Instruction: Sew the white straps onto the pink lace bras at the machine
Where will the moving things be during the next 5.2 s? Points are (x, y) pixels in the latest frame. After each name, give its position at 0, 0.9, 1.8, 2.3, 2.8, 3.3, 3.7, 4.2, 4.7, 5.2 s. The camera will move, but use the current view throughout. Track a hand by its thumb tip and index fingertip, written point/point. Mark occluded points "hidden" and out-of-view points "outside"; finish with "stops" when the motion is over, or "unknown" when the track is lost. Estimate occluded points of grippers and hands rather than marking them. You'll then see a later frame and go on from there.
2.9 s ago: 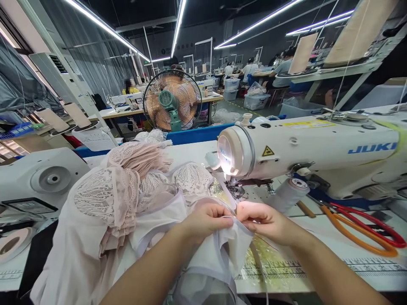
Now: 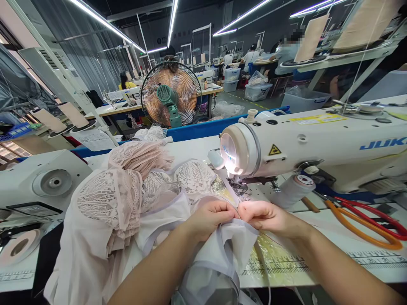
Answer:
pale pink bra with white straps: (223, 246) (226, 243) (226, 244) (226, 243) (226, 243) (227, 243) (226, 243) (233, 238) stops
left hand: (241, 214)/(238, 220) (246, 224)/(240, 224) (247, 225)/(239, 225) (243, 221)/(238, 225) (243, 222)/(239, 226) (245, 223)/(240, 227) (243, 223)/(238, 226) (230, 218)/(237, 224) (223, 228)/(232, 233) (223, 228)/(230, 234)
right hand: (249, 224)/(250, 233) (247, 224)/(246, 231) (248, 224)/(245, 231) (246, 221)/(243, 229) (248, 223)/(243, 230) (246, 222)/(245, 231) (248, 220)/(246, 227) (251, 228)/(247, 236) stops

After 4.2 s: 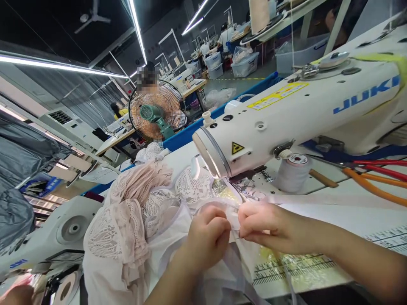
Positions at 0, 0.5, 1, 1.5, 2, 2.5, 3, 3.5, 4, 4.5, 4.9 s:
pale pink bra with white straps: (229, 252) (235, 251) (234, 252) (235, 253) (235, 252) (235, 252) (234, 255) (228, 262) stops
left hand: (224, 228)/(231, 234) (224, 238)/(232, 244) (224, 238)/(231, 245) (226, 239)/(230, 247) (226, 239)/(231, 246) (226, 238)/(233, 245) (238, 241)/(232, 238) (237, 250)/(234, 242) stops

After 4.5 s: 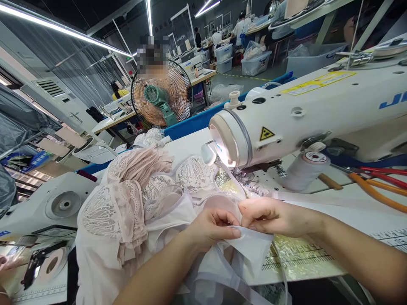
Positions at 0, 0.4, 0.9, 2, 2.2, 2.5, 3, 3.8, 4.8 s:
right hand: (248, 227)/(248, 238) (247, 227)/(248, 237) (247, 227)/(249, 237) (246, 226)/(247, 233) (245, 227)/(248, 233) (244, 227)/(249, 233) (245, 224)/(248, 230) (247, 222)/(250, 231) (244, 222)/(242, 233)

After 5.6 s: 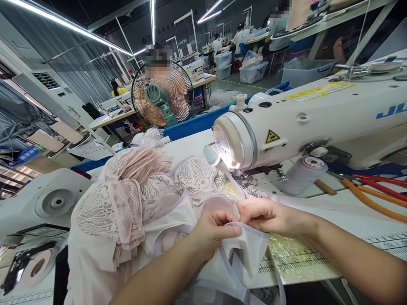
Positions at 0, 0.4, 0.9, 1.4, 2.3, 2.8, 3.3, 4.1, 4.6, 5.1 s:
pale pink bra with white straps: (230, 247) (229, 249) (225, 257) (228, 265) (230, 264) (225, 236) (220, 220) stops
left hand: (245, 231)/(237, 227) (247, 226)/(237, 226) (247, 230)/(236, 230) (252, 240)/(239, 236) (248, 239)/(238, 238) (229, 215)/(223, 216) (222, 199)/(218, 204) (229, 204)/(225, 205) (225, 200)/(227, 200) (226, 200)/(229, 202)
right hand: (246, 224)/(243, 236) (241, 220)/(238, 221) (245, 225)/(241, 233) (308, 217)/(303, 222) (273, 232)/(269, 236) (246, 203)/(243, 208) (240, 196)/(233, 199) (242, 203)/(231, 206) (239, 200)/(233, 205) (238, 200)/(232, 205)

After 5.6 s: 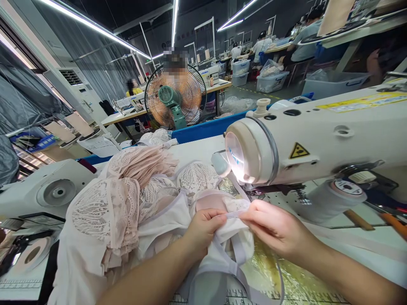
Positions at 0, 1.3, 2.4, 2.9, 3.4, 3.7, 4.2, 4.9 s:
left hand: (233, 216)/(235, 219) (237, 227)/(232, 228) (236, 225)/(229, 224) stops
right hand: (248, 219)/(240, 225) (245, 221)/(249, 234) (241, 219)/(244, 228) (240, 220)/(246, 229) (242, 221)/(238, 228) stops

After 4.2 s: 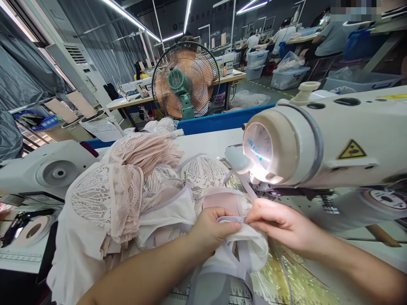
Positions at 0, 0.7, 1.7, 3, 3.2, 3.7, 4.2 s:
left hand: (248, 224)/(237, 223) (248, 226)/(237, 223) (235, 226)/(239, 226) (247, 224)/(241, 224) stops
right hand: (252, 220)/(246, 227) (251, 220)/(246, 227) (259, 225)/(250, 229) stops

